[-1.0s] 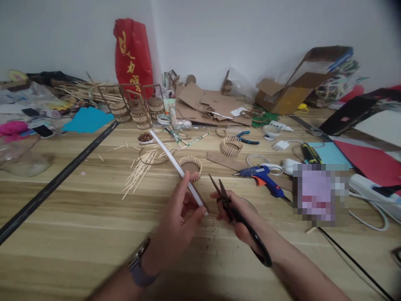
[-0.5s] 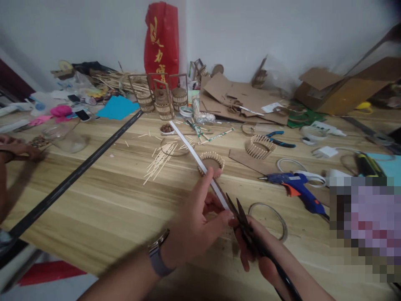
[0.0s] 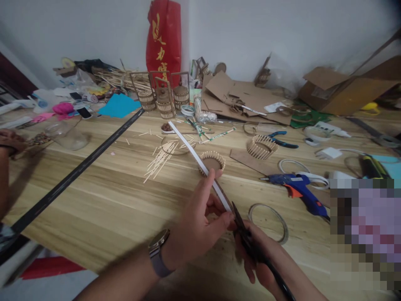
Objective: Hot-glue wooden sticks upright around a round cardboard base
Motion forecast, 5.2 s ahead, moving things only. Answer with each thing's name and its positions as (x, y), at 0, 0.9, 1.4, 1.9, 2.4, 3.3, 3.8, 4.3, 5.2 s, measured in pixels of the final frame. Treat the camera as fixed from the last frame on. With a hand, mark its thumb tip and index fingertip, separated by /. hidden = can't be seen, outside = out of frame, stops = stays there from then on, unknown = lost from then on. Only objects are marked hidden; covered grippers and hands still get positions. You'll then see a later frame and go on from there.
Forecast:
long white cardboard strip: (202, 166) (203, 167) (204, 168) (208, 173) (210, 179) (216, 181) (216, 185) (216, 183) (219, 185)
left hand: (229, 215)/(214, 170) (230, 214)/(215, 171) (230, 214)/(214, 169) (230, 210)/(205, 171) (227, 201)/(223, 219) (233, 211)/(227, 226) (226, 198)/(225, 211) (229, 205)/(226, 217) (234, 215)/(230, 225)
right hand: (243, 247)/(223, 230) (246, 267)/(225, 228) (240, 231)/(226, 233) (243, 224)/(226, 229) (241, 260)/(226, 229) (236, 251)/(227, 230) (236, 250)/(226, 228) (238, 247)/(227, 230) (237, 242)/(228, 225)

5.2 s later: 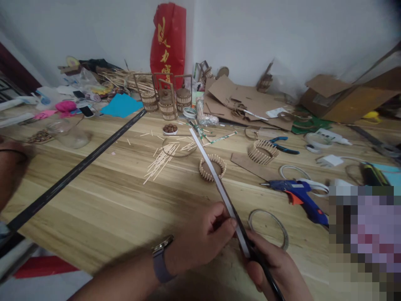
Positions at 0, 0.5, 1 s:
long white cardboard strip: (221, 190) (221, 198) (222, 198)
left hand: (236, 222)/(231, 232) (232, 211)/(226, 223) (234, 216)/(230, 226)
right hand: (238, 251)/(228, 232) (249, 276)/(226, 240) (249, 271)/(226, 239)

